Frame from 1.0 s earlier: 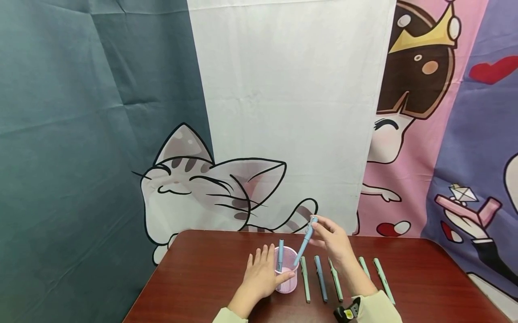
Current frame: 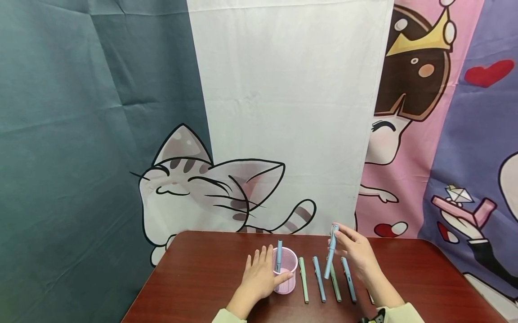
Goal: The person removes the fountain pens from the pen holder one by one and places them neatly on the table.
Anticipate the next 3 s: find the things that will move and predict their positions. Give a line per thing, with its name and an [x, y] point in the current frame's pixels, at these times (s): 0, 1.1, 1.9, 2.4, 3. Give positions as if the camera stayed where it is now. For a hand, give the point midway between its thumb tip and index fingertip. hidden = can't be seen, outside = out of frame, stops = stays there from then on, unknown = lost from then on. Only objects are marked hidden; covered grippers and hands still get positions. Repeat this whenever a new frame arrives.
blue fountain pen: [331, 252] [357, 265] [372, 271] [380, 276] [388, 280]
right hand: [335, 228] [355, 238] [368, 245] [376, 251] [383, 256]

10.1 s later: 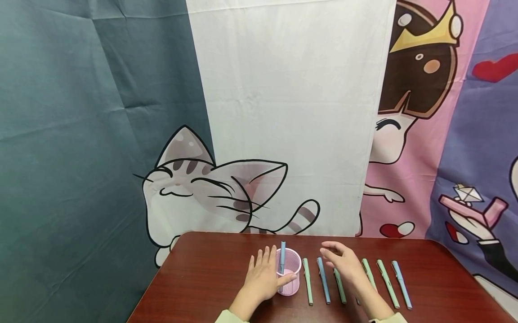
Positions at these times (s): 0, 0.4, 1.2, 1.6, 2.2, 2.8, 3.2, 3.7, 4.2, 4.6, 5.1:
right hand: [321, 249] [316, 249] [308, 248] [302, 247] [295, 247] [289, 247] [285, 247] [283, 247] stops

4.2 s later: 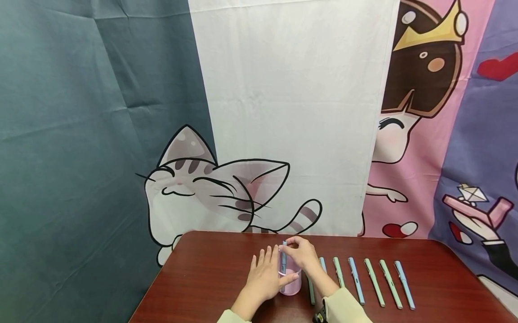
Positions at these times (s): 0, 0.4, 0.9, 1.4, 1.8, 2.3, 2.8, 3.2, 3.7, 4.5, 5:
blue fountain pen: [284, 266] [285, 266] [286, 266] [286, 265] [289, 262] [289, 257] [295, 248] [303, 245] [315, 246] [332, 253] [341, 255]
right hand: [283, 248] [283, 248] [283, 248] [284, 248] [287, 246] [289, 240] [295, 230] [305, 225] [317, 227] [334, 232] [343, 233]

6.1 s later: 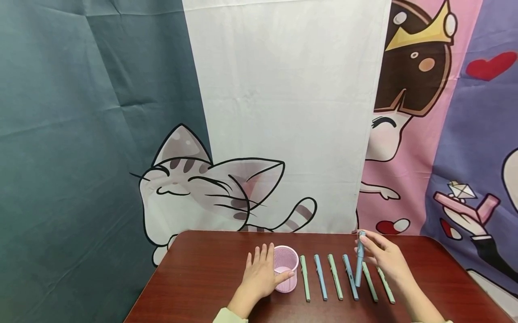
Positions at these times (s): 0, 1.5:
blue fountain pen: [359, 259] [402, 273]
right hand: [359, 235] [398, 249]

